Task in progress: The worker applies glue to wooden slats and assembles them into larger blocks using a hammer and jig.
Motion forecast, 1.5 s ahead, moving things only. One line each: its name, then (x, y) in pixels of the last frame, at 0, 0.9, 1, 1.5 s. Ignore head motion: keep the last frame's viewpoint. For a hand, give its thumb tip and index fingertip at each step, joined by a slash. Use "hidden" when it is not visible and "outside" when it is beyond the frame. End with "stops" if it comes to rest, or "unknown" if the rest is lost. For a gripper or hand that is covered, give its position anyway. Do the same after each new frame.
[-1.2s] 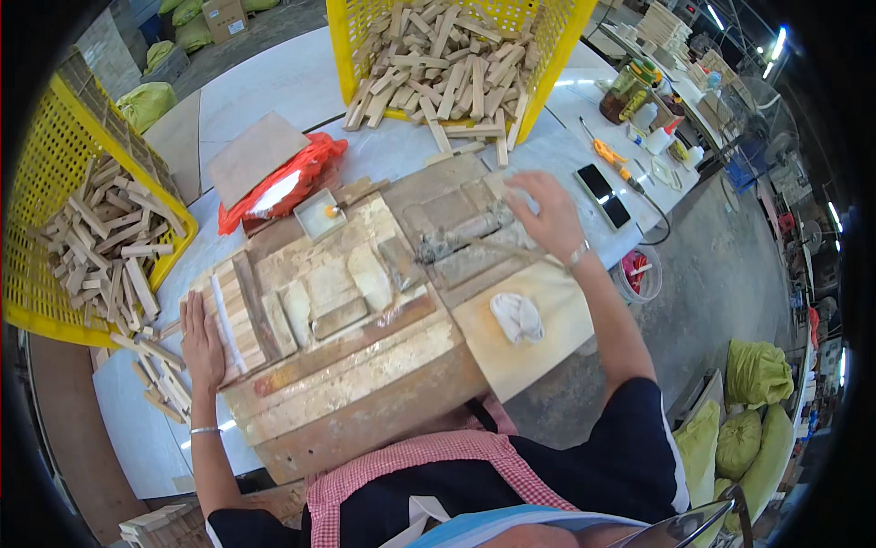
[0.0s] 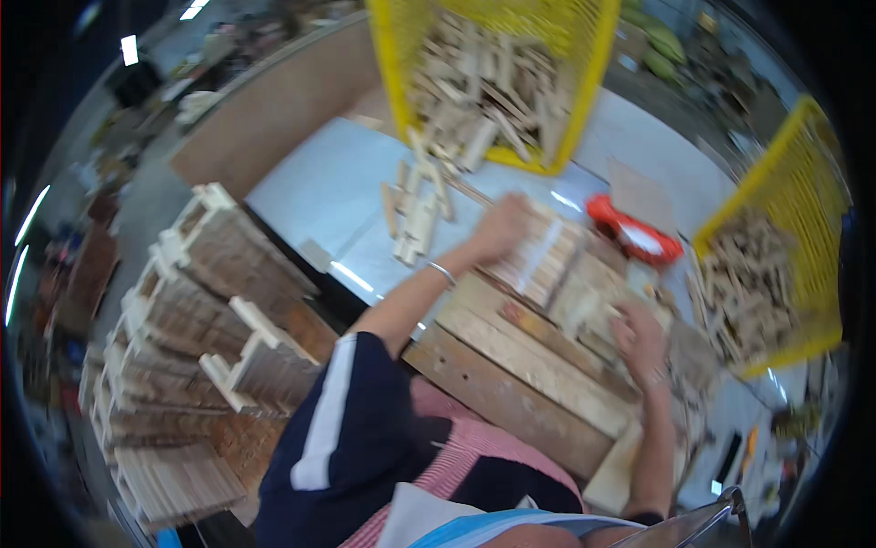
notched wooden slat: (512, 288) (513, 276) (511, 264) (584, 297)
left hand: (521, 219)/(520, 197) (436, 273)/(443, 254) (443, 271)/(450, 251) (508, 266)/(517, 253)
right hand: (615, 324)/(621, 311) (486, 268)/(490, 262) (503, 257)/(513, 245) (588, 275)/(600, 264)

